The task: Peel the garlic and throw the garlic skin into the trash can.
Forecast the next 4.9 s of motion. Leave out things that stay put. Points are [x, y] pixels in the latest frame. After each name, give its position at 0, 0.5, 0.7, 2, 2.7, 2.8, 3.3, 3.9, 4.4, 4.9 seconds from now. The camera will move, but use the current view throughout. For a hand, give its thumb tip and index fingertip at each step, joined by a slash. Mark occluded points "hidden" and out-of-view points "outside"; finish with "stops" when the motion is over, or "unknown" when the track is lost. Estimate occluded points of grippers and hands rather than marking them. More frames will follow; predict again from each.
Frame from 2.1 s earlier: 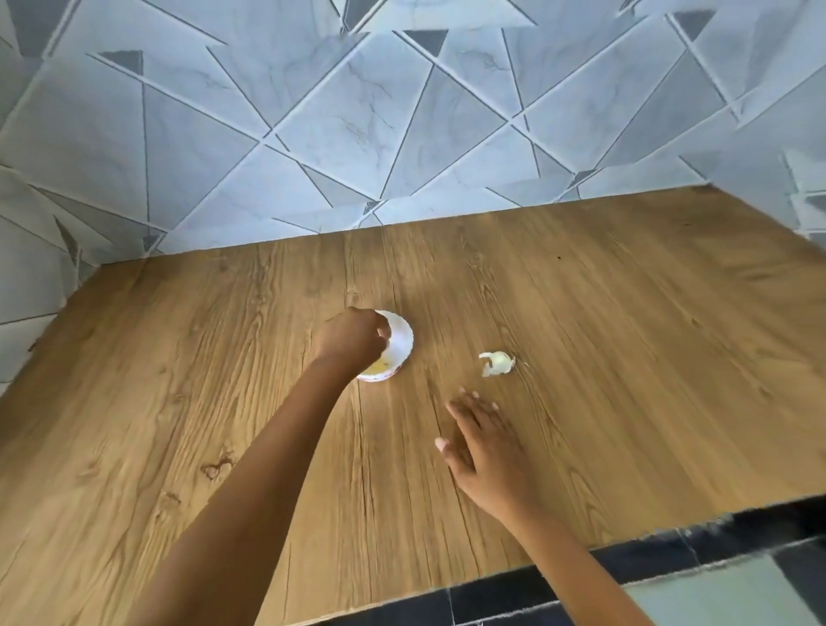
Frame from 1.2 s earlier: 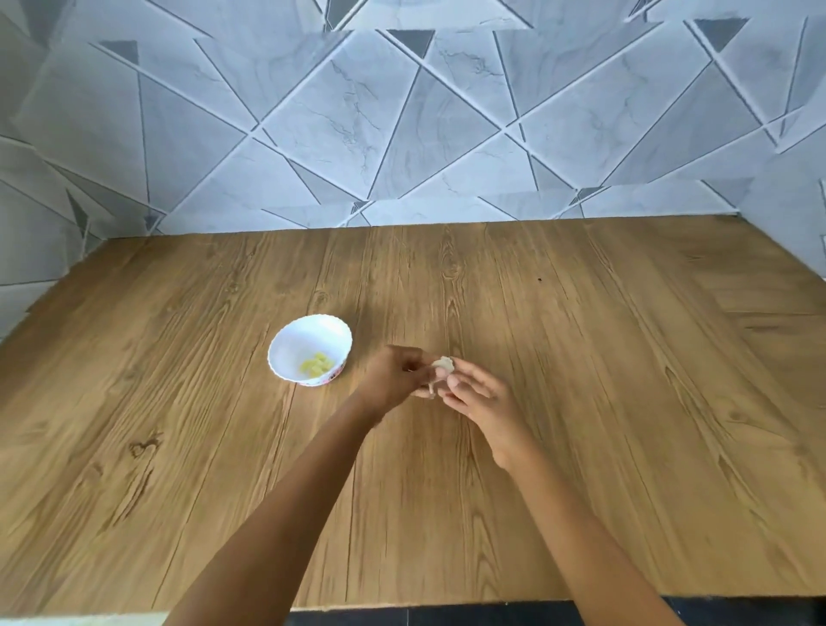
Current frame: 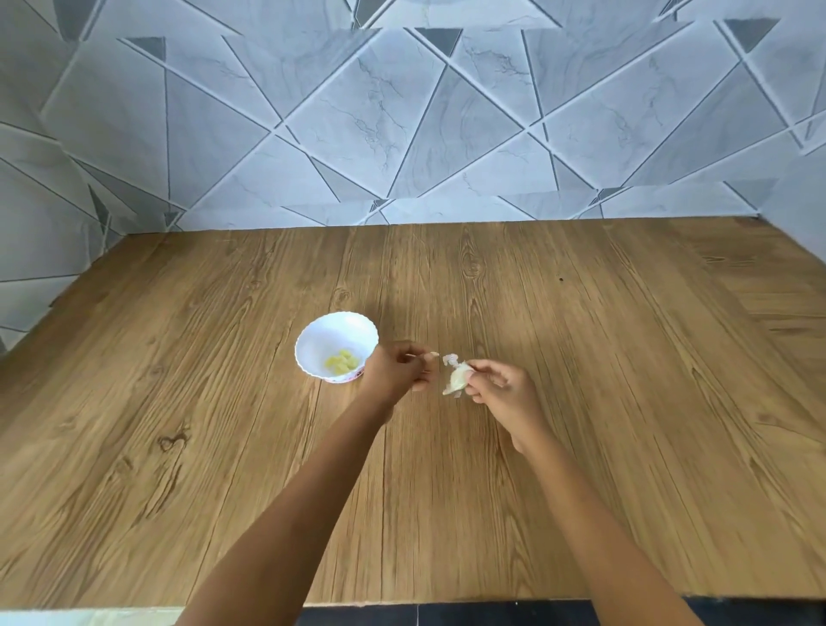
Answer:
small garlic clove: [427, 356] hidden hidden [377, 446] [374, 446] [375, 446] [381, 450] [376, 445] stops
left hand: [432, 359]/[434, 360] [404, 426]/[405, 425] [385, 458]/[388, 460] [378, 434]/[370, 457] [379, 440]/[372, 465] [382, 443]/[372, 465] [381, 455]/[380, 453] [368, 444]/[374, 446] [358, 444]/[364, 444] [361, 444]/[367, 443]
right hand: [468, 374]/[461, 364] [442, 408]/[439, 393] [420, 459]/[424, 427] [387, 445]/[385, 466] [382, 448]/[386, 472] [385, 451]/[381, 470] [383, 447]/[380, 450] [384, 449]/[380, 429] [374, 460]/[388, 464] [382, 447]/[375, 445]

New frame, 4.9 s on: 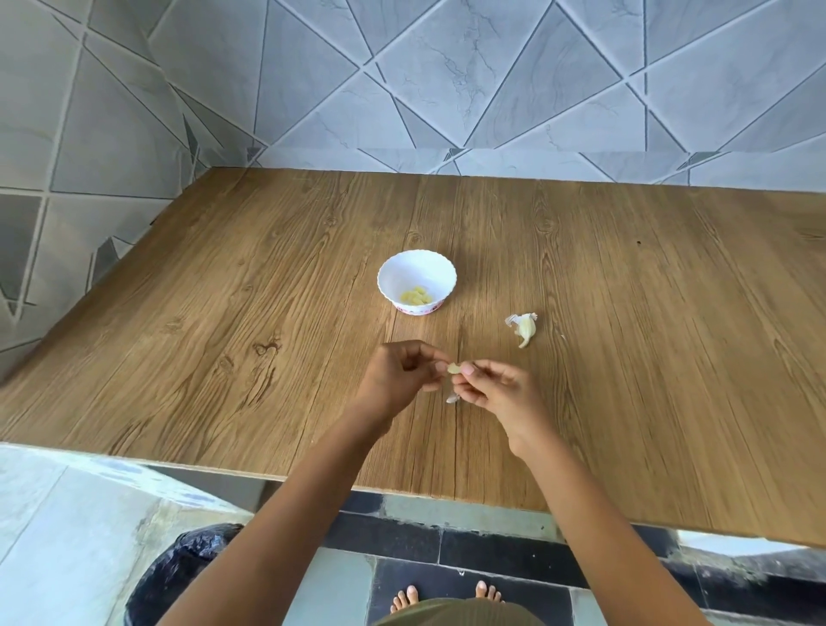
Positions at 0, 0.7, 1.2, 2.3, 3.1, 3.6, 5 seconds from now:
small garlic clove: [453, 369] [457, 361] [450, 368] [464, 361] [462, 369] [428, 363] hidden
left hand: [442, 366]/[449, 364] [452, 362]/[450, 362] [440, 367]/[446, 360] [441, 367]/[445, 360] [449, 365]/[456, 359] [421, 362]/[426, 357] [415, 357]/[416, 353]
right hand: [461, 370]/[456, 367] [467, 359]/[460, 361] [465, 358]/[468, 377] [464, 366]/[459, 360] [463, 371]/[462, 366] [456, 378]/[453, 370] [455, 409]/[479, 357]

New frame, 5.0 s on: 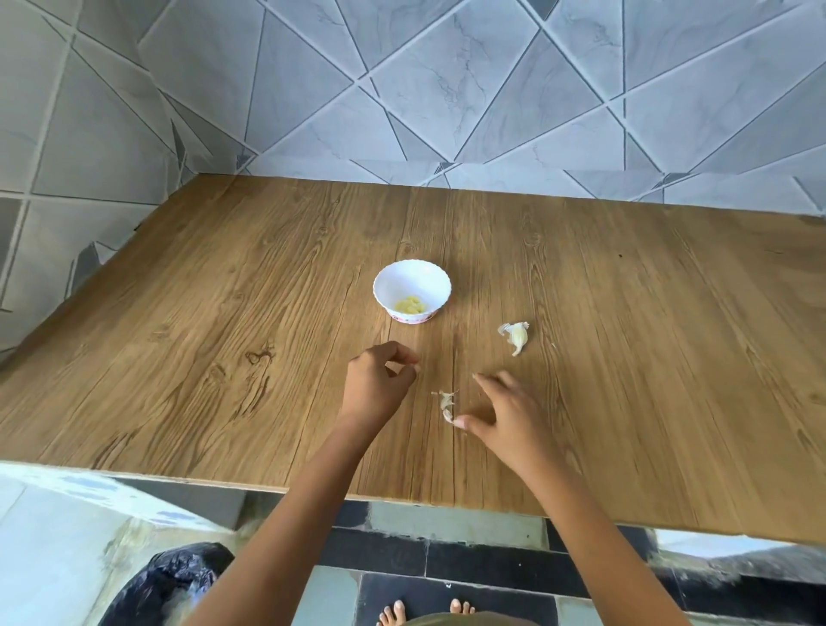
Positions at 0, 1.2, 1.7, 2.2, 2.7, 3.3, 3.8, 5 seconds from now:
papery garlic skin scraps: [447, 405] [389, 416] [386, 417] [390, 385] [358, 385] [313, 405] [298, 411] [391, 395]
left hand: [413, 365]/[413, 361] [362, 388]/[372, 383] [348, 393]/[359, 386] [388, 371]/[401, 368] [357, 369]/[377, 363] [314, 386]/[334, 378] [301, 392]/[318, 383] [390, 374]/[406, 370]
right hand: [452, 416]/[474, 365] [364, 447]/[382, 401] [378, 420]/[377, 422] [401, 372]/[373, 362] [398, 389]/[393, 382] [346, 436]/[354, 430] [332, 457]/[347, 440] [468, 387]/[482, 351]

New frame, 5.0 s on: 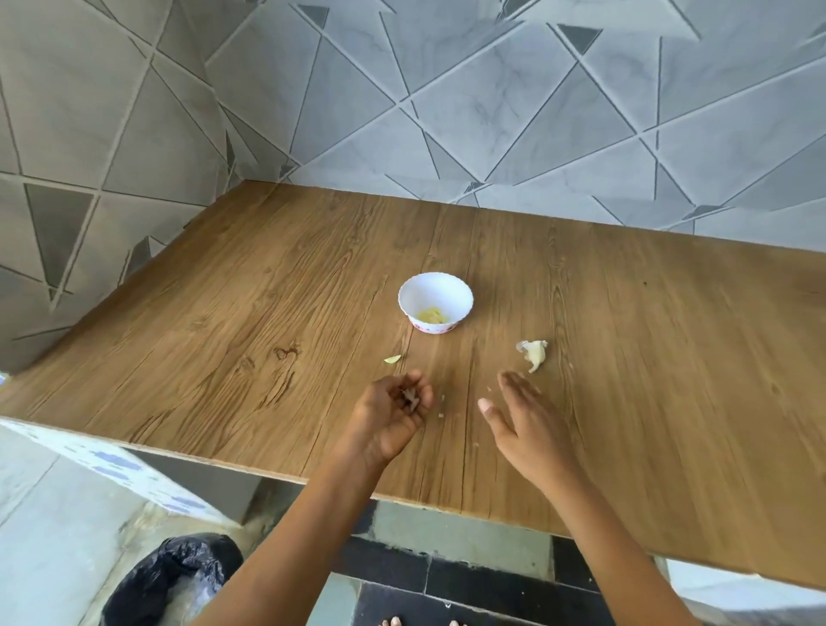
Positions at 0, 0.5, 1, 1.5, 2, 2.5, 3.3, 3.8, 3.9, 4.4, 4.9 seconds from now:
papery garlic skin scraps: [409, 398] [401, 390] [391, 388] [391, 390] [390, 396] [361, 395] [371, 397] [378, 403] [388, 406] [415, 396] [412, 394]
left hand: [409, 379]/[425, 376] [401, 372]/[417, 368] [390, 367]/[404, 364] [391, 371]/[403, 368] [388, 375]/[403, 372] [358, 376]/[371, 372] [369, 376]/[383, 372] [374, 381]/[389, 379] [387, 385]/[402, 382] [420, 380]/[435, 377] [412, 374]/[426, 371]
right hand: [483, 398]/[500, 365] [441, 417]/[438, 382] [421, 423]/[421, 393] [468, 451]/[454, 414] [430, 467]/[465, 407] [391, 468]/[402, 409] [435, 437]/[439, 394] [440, 419]/[434, 429] [442, 405]/[433, 416] [424, 389]/[422, 388] [447, 377]/[440, 370]

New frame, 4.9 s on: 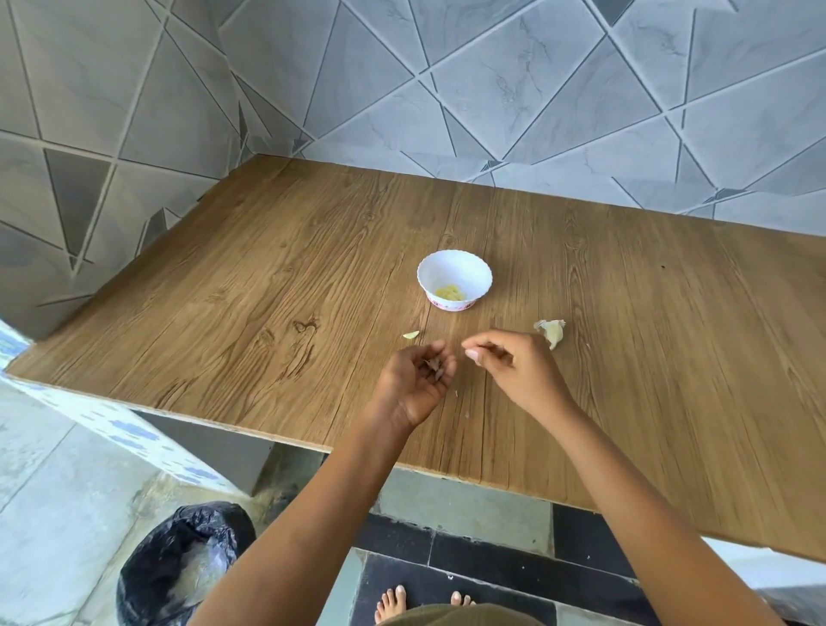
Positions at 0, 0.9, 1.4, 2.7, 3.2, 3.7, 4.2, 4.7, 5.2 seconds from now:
papery garlic skin scraps: [432, 368] [411, 374] [427, 378] [424, 369] [371, 383] [81, 565] [38, 587] hidden hidden
left hand: [432, 348]/[447, 345] [407, 353]/[424, 350] [425, 359]/[443, 358] [423, 353]/[438, 351] [365, 366]/[382, 360] [82, 538]/[79, 530] [41, 575]/[39, 567] [159, 568]/[165, 558] [145, 581]/[155, 564]
right hand: [468, 351]/[461, 344] [456, 402]/[459, 404] [442, 373]/[435, 374] [429, 362]/[435, 356] [414, 375]/[407, 354] [133, 502]/[111, 490] [70, 543]/[49, 539] [164, 557]/[156, 557] [171, 569]/[176, 560]

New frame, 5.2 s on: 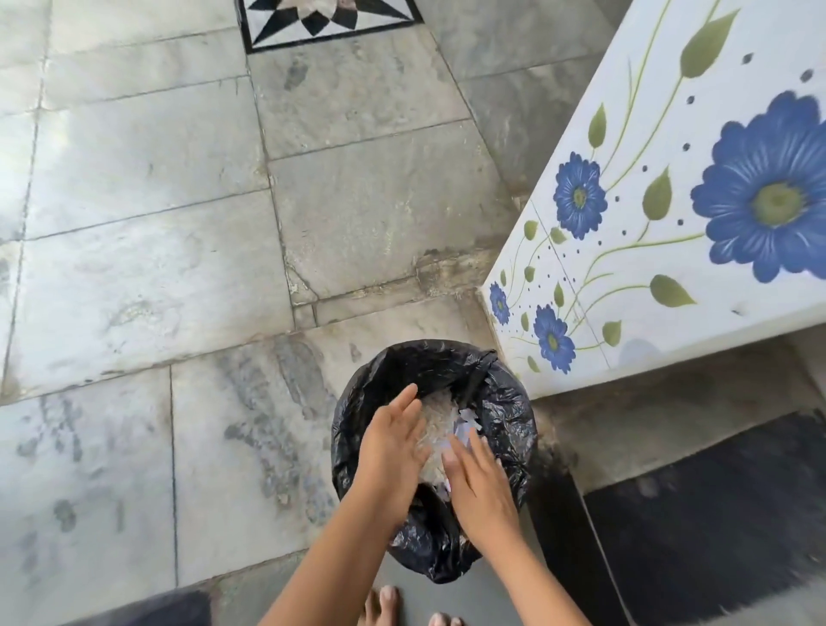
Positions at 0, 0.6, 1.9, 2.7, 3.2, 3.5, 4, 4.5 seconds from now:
left hand: [403, 413]/[422, 396] [407, 393]/[426, 380] unknown
right hand: [440, 446]/[442, 422] [427, 429]/[432, 420] unknown

